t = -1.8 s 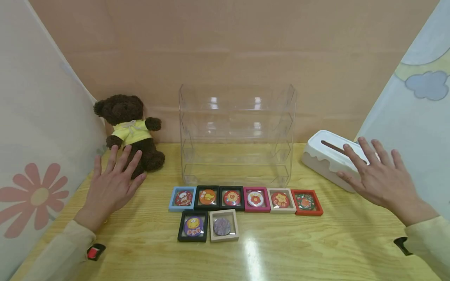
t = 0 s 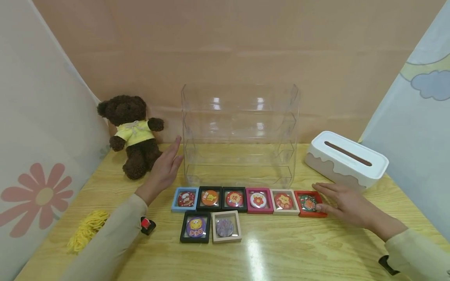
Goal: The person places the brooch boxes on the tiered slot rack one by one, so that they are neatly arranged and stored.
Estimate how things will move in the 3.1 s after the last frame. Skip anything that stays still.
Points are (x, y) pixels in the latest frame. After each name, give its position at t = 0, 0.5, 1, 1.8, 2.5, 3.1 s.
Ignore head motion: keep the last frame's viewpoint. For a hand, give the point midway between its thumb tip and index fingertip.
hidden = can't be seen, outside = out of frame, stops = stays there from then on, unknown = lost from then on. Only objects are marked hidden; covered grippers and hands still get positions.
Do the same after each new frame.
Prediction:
red brooch box with dark green badge: (310, 203) (311, 204) (313, 200) (319, 179) (306, 156) (281, 139)
right hand: (321, 199) (320, 205) (325, 204) (338, 174) (328, 151) (306, 135)

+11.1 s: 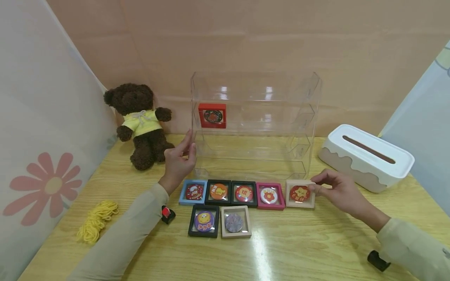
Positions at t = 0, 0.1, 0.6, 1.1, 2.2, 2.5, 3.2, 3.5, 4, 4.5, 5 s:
beige brooch box with red and yellow star badge: (300, 194) (301, 192) (305, 171) (302, 156) (273, 114) (268, 110) (253, 112) (251, 115) (246, 117) (241, 117) (239, 117)
right hand: (317, 187) (319, 185) (328, 167) (329, 152) (294, 107) (287, 103) (269, 104) (266, 108) (262, 107) (257, 108) (255, 108)

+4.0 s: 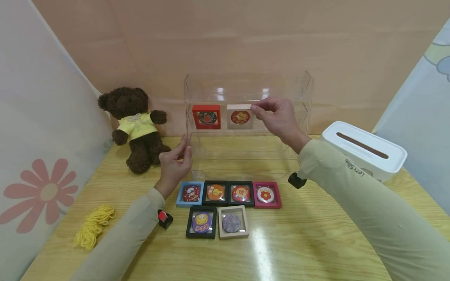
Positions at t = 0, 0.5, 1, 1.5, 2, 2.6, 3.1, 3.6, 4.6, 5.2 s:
right hand: (255, 107) (251, 108) (249, 108) (257, 108) (268, 125) (277, 163) (285, 180) (282, 193) (282, 195) (283, 197)

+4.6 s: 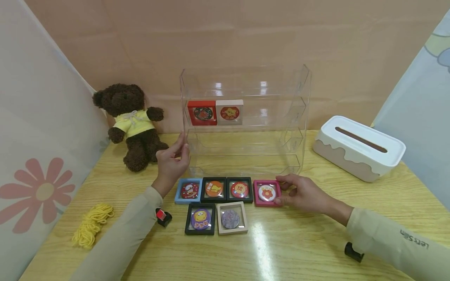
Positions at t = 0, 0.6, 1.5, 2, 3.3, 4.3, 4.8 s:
pink brooch box with flower badge: (267, 193) (269, 193) (273, 190) (272, 189) (275, 167) (275, 135) (273, 122)
right hand: (280, 192) (281, 194) (288, 184) (289, 184) (294, 160) (296, 126) (294, 113)

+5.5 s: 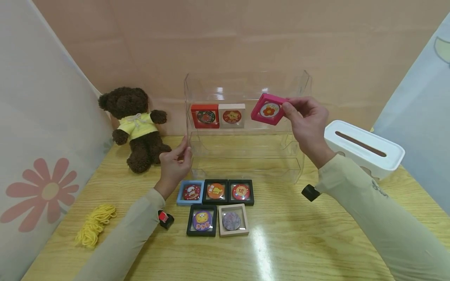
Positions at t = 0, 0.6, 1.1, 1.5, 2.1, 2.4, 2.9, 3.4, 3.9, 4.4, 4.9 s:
pink brooch box with flower badge: (269, 109) (265, 107) (263, 113) (261, 114) stops
right hand: (290, 101) (283, 98) (279, 101) (276, 104) (275, 105) (274, 105) (278, 103) (275, 116) (262, 150) (257, 174) (256, 191)

